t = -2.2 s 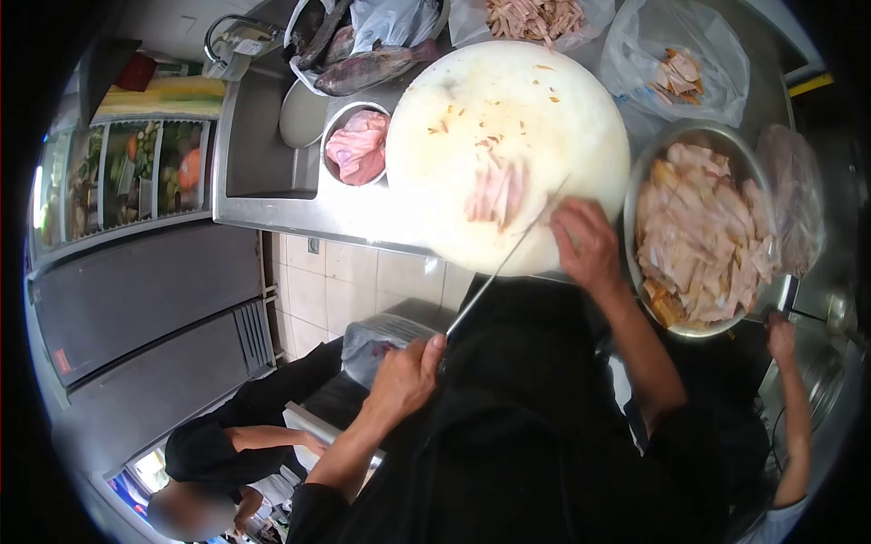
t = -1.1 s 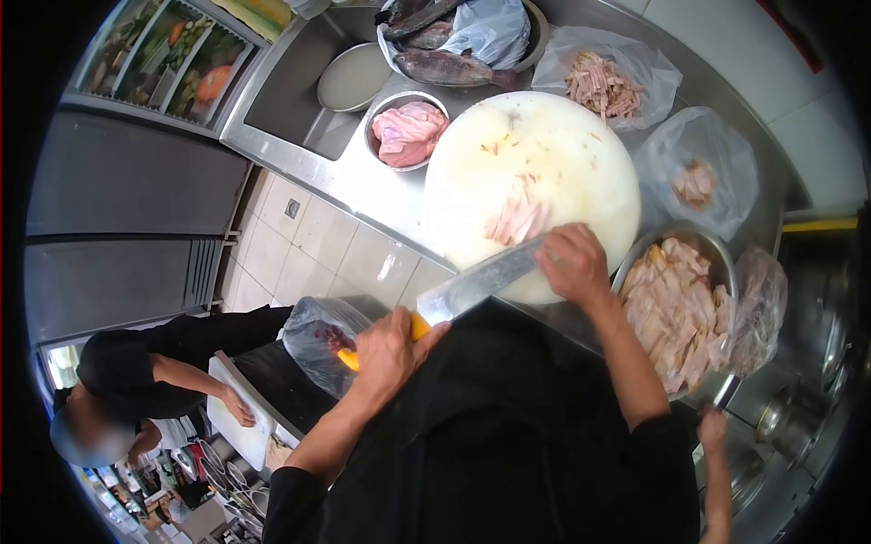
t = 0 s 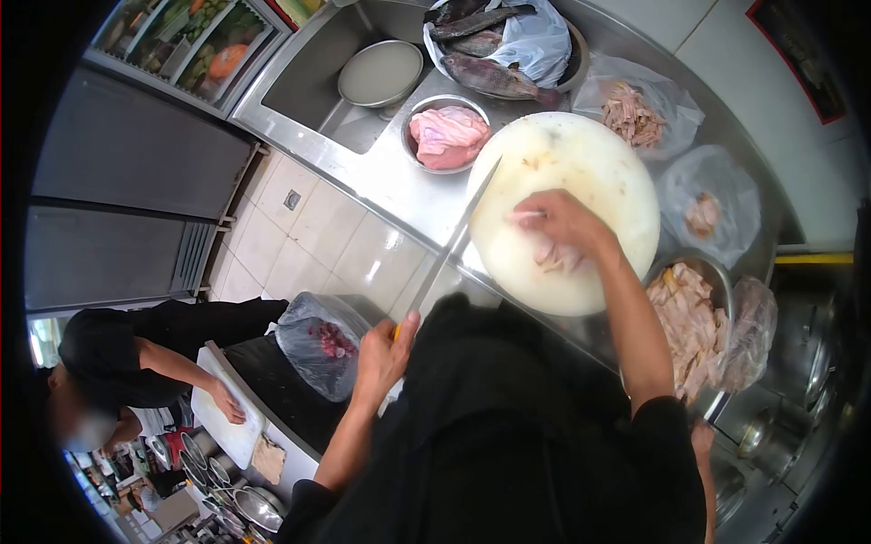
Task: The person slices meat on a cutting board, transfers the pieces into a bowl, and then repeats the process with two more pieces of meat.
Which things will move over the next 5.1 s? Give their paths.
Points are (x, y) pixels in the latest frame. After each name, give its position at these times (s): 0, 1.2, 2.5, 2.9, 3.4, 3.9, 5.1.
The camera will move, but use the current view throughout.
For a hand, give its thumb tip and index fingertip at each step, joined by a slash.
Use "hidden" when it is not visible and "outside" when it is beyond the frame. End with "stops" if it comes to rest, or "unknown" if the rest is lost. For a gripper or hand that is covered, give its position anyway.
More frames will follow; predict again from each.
long knife with yellow handle: (444, 256) (464, 260) (483, 276) (479, 265) (474, 267) (479, 265) (488, 241)
left hand: (414, 314)/(397, 345) (425, 314)/(414, 344) (431, 329)/(416, 359) (427, 322)/(413, 353) (424, 327)/(411, 359) (429, 330)/(411, 360) (444, 306)/(425, 332)
right hand: (524, 225)/(517, 216) (506, 213)/(507, 196) (562, 247)/(550, 233) (556, 253)/(550, 243) (543, 225)/(536, 209) (532, 220)/(531, 213) (539, 215)/(537, 215)

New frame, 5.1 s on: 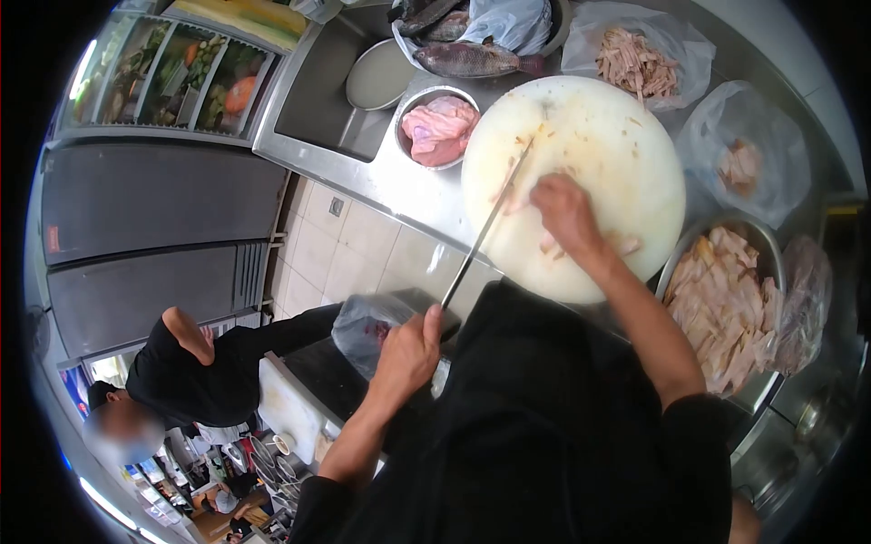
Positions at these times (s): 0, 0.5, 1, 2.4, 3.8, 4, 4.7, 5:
long knife with yellow handle: (482, 235) (471, 261) (483, 230) (482, 279) (488, 262) stops
left hand: (438, 309)/(430, 333) (419, 322)/(402, 349) (429, 299)/(418, 325) (433, 354)/(422, 379) (438, 326)/(431, 352) stops
right hand: (540, 196)/(537, 197) (538, 197)/(537, 197) (555, 218)/(551, 206) (535, 216)/(532, 212) (587, 230)/(577, 216) (589, 228)/(578, 213) (525, 227)/(507, 218) (544, 210)/(532, 192)

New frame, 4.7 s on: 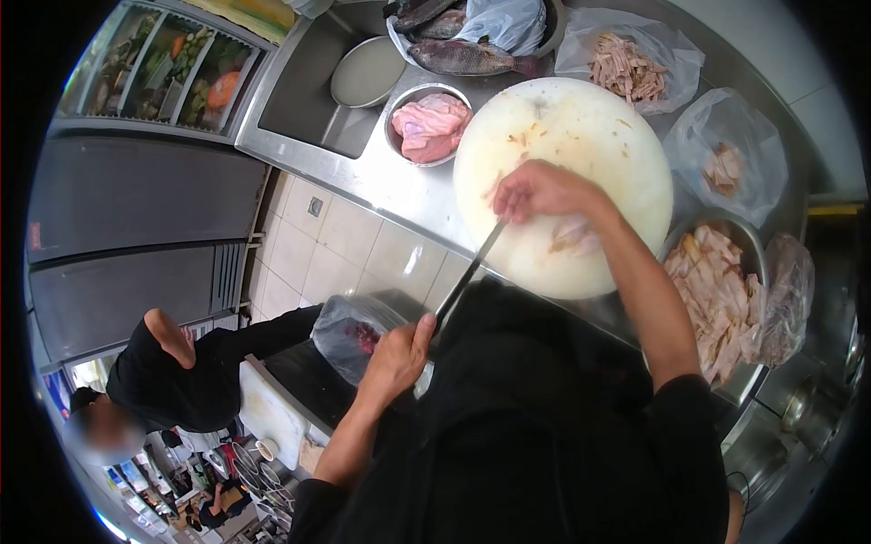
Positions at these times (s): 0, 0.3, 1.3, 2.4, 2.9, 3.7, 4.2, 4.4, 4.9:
long knife with yellow handle: (475, 262) (477, 260) (485, 257) (500, 243) (494, 256) (495, 258) (505, 242) (499, 253) (502, 235)
left hand: (429, 316)/(419, 347) (429, 319)/(418, 352) (433, 325)/(423, 352) (453, 301)/(439, 329) (441, 320)/(428, 346) (441, 328)/(426, 353) (459, 298)/(443, 326) (448, 317)/(431, 344) (455, 300)/(439, 328)
right hand: (519, 223)/(501, 214) (538, 207)/(526, 189) (544, 215)/(541, 209) (569, 203)/(561, 194) (586, 229)/(584, 214) (549, 215)/(546, 207) (546, 216)/(544, 211) stops

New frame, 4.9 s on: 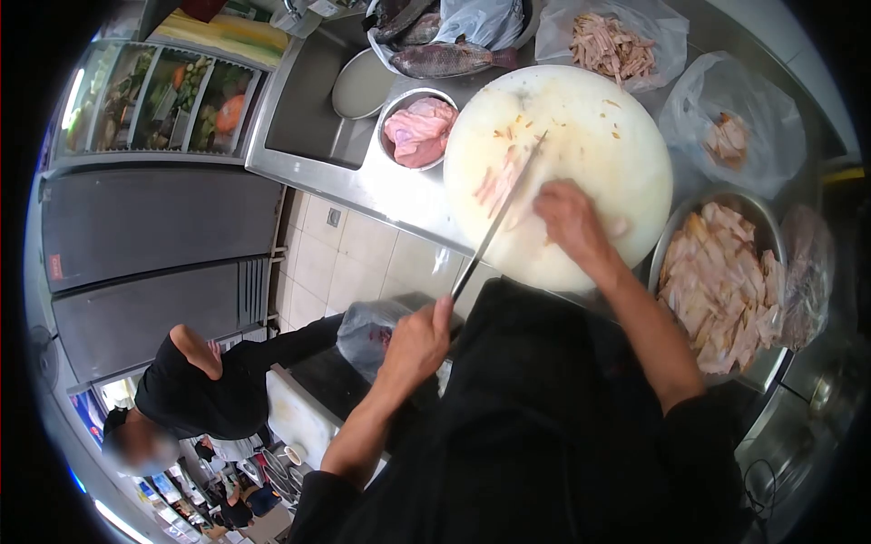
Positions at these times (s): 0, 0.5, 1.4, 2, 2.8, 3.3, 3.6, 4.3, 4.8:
long knife with yellow handle: (491, 231) (497, 247) (482, 247) (484, 244) (499, 241) (489, 261) (494, 233) (489, 253) (490, 252)
left hand: (447, 299)/(438, 328) (449, 313)/(434, 335) (433, 313)/(425, 340) (434, 315)/(428, 343) (460, 307)/(448, 333) (445, 325)/(433, 352) (453, 293)/(441, 323) (441, 315)/(431, 342) (440, 314)/(432, 345)
right hand: (543, 208)/(539, 206) (541, 208)/(540, 210) (568, 226)/(569, 210) (546, 200)/(548, 193) (539, 205)/(535, 202) (544, 201)/(536, 198) (547, 207)/(545, 200) (570, 235)/(567, 215) (552, 227)/(537, 217)

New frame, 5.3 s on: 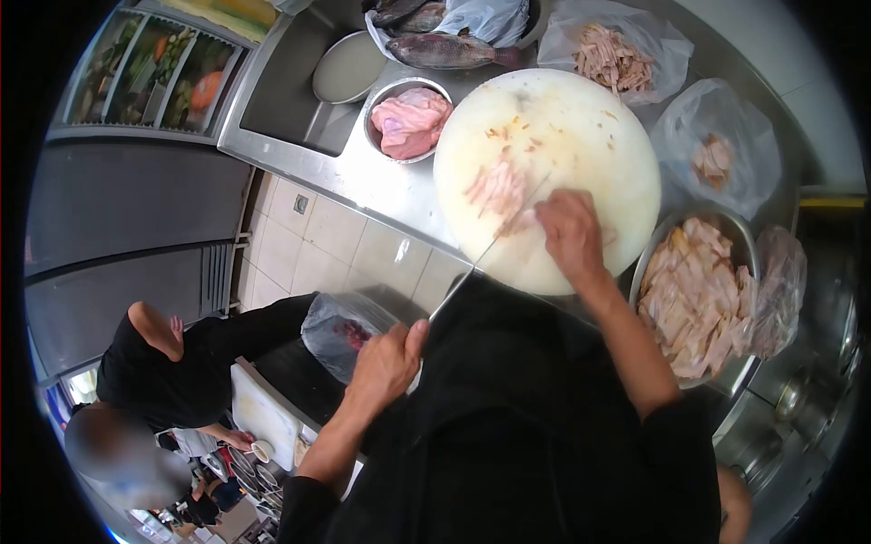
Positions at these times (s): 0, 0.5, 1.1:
pile of pale meat slices: (520, 222) (530, 218) (543, 219)

